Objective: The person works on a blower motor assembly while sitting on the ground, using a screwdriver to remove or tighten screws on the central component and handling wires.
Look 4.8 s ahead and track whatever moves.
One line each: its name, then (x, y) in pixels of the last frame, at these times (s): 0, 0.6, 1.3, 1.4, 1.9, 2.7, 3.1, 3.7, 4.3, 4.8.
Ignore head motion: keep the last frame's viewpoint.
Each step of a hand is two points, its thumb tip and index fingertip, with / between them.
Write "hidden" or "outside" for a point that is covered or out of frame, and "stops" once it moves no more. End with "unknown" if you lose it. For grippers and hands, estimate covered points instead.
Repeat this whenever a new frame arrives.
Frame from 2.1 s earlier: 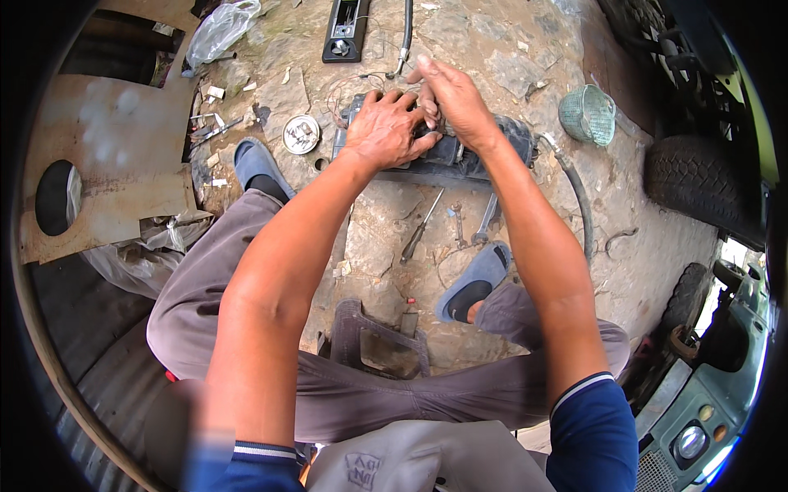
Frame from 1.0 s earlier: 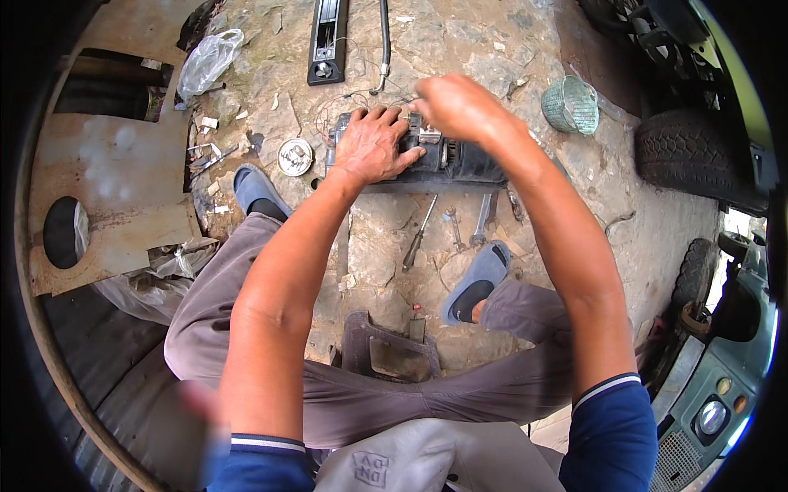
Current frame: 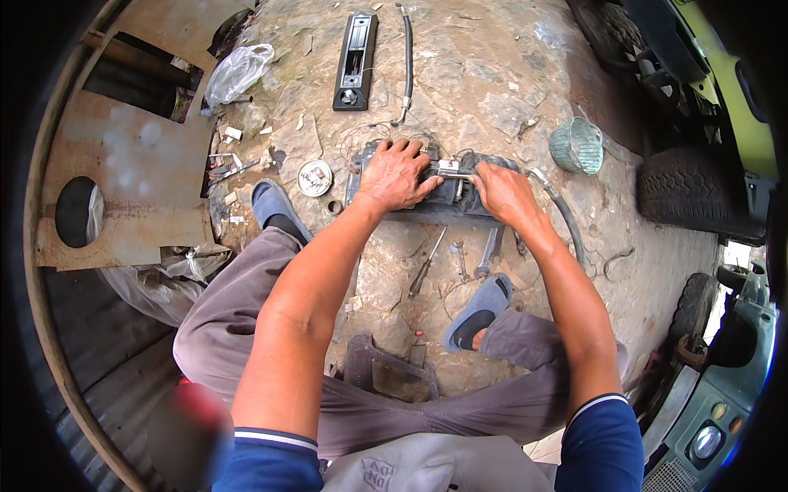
right hand: (475, 178)/(487, 178) (464, 178)/(483, 183) (469, 186)/(477, 182) (462, 187)/(467, 182) (464, 183)/(483, 180) (464, 188)/(482, 190) (447, 178)/(455, 176) (469, 189)/(482, 189) (472, 193)/(483, 192) (464, 181)/(469, 179)

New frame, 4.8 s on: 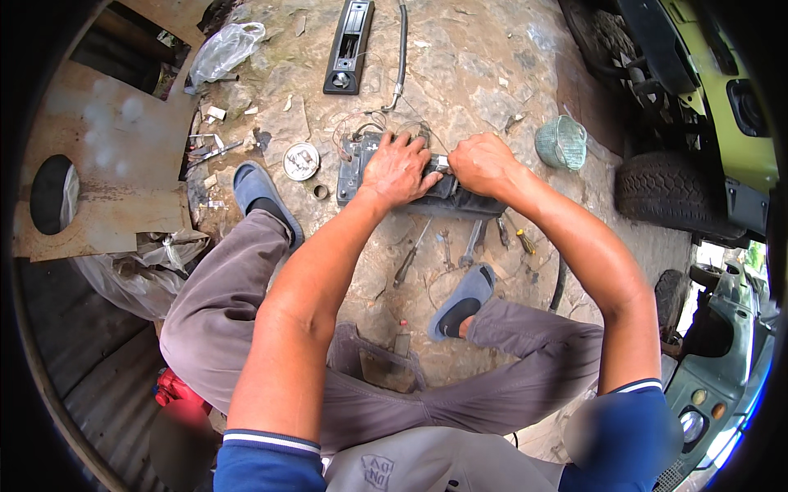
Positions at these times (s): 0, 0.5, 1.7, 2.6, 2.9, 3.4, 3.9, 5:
right hand: (461, 169)/(465, 167) (451, 174)/(458, 173) (462, 186)/(475, 192) (432, 157)/(433, 157) (464, 154)/(464, 152) (466, 168)/(473, 166) (468, 161)/(470, 157) (459, 153)/(461, 149)

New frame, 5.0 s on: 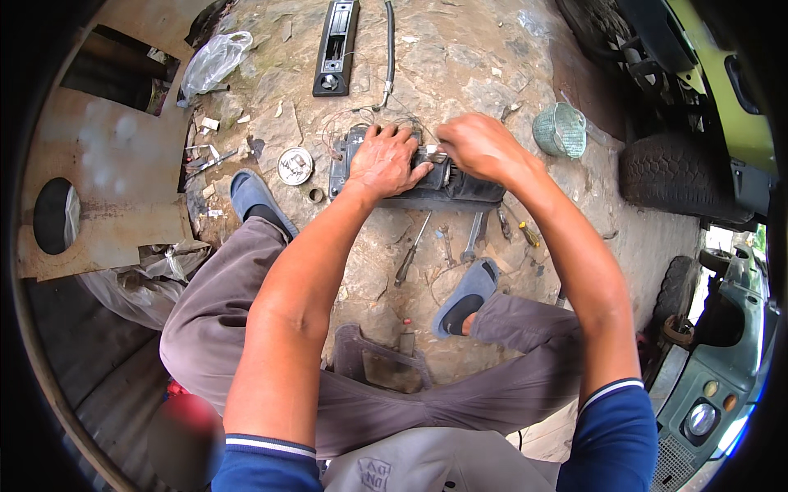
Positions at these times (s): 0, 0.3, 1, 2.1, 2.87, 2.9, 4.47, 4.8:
right hand: (448, 147)/(449, 143) (460, 158)/(471, 157) (419, 147)/(420, 150) (419, 144)/(423, 145) (459, 164)/(471, 161) (459, 163)/(471, 160) (464, 164)/(471, 161) (457, 153)/(465, 149)

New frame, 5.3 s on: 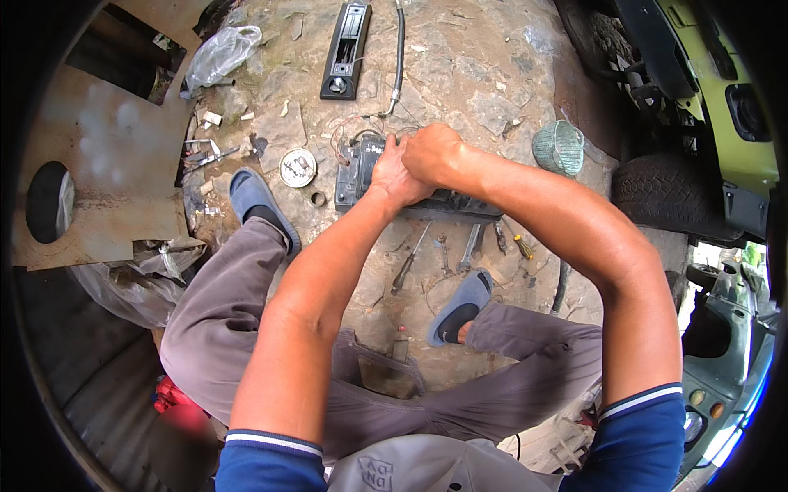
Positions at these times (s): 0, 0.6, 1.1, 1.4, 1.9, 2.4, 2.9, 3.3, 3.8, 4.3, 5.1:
small metal wrench: (456, 168) (461, 169) (444, 160) (449, 163) (457, 169) (456, 171) (454, 172) (473, 180) (496, 190) (446, 173) (448, 213)
right hand: (424, 167)/(428, 163) (476, 172)/(485, 171) (456, 162)/(458, 160) (434, 153)/(435, 148) (472, 169)/(480, 165) (440, 159)/(442, 156) (470, 171)/(479, 170) (428, 162)/(422, 159) (516, 171)/(506, 177) (444, 178)/(448, 186) (451, 216)/(460, 219)

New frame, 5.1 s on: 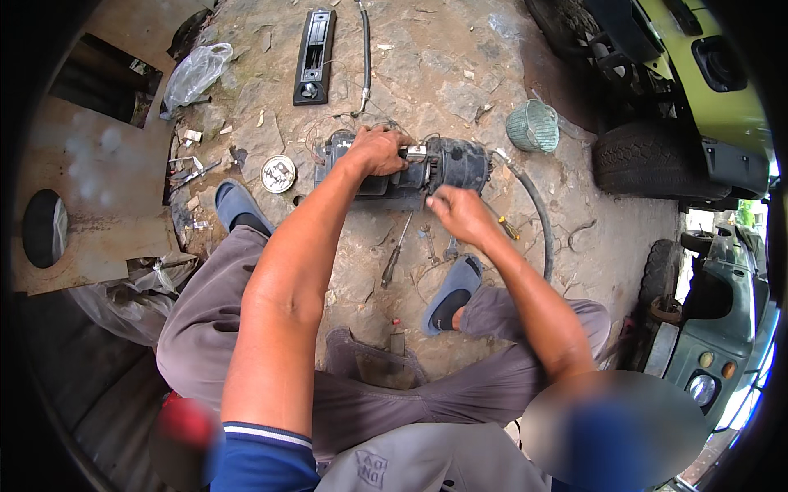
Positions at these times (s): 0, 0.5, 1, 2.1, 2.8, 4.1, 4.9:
small metal wrench: (430, 200) (403, 225) hidden (427, 156) (430, 149) (440, 148) (448, 157)
right hand: (432, 203)/(442, 205) (409, 237)/(413, 230) (404, 244)/(404, 240) (442, 155)/(446, 149) (436, 153)/(433, 145) (437, 154)/(436, 148) (446, 157)/(445, 156)

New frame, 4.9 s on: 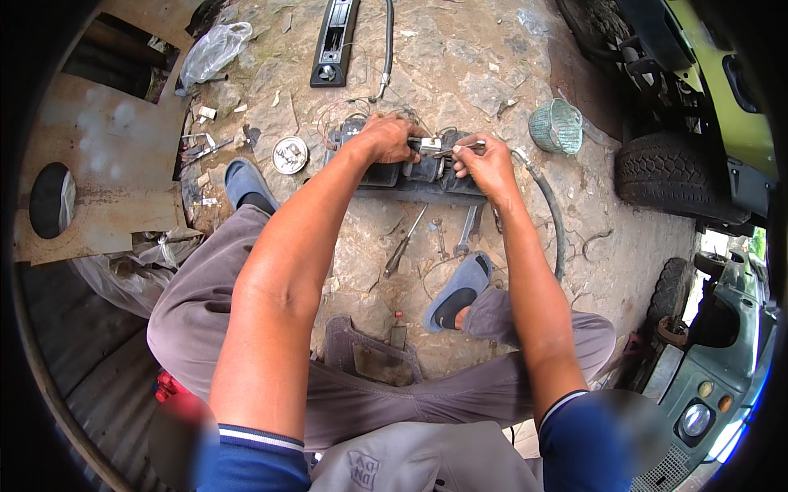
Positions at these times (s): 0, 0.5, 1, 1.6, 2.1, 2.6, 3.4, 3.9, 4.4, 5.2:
small metal wrench: (461, 149) (454, 171) (451, 167) (415, 140) (456, 160) (433, 151) (447, 145) (444, 146) (440, 148) (412, 144)
right hand: (458, 148)/(458, 148) (455, 170)/(451, 173) (461, 174)/(456, 179) (436, 139)/(431, 136) (458, 152)/(453, 163) (430, 155)/(442, 156) (461, 134)/(467, 144) (462, 134)/(454, 135) (458, 144)/(454, 135) (431, 148)/(425, 145)

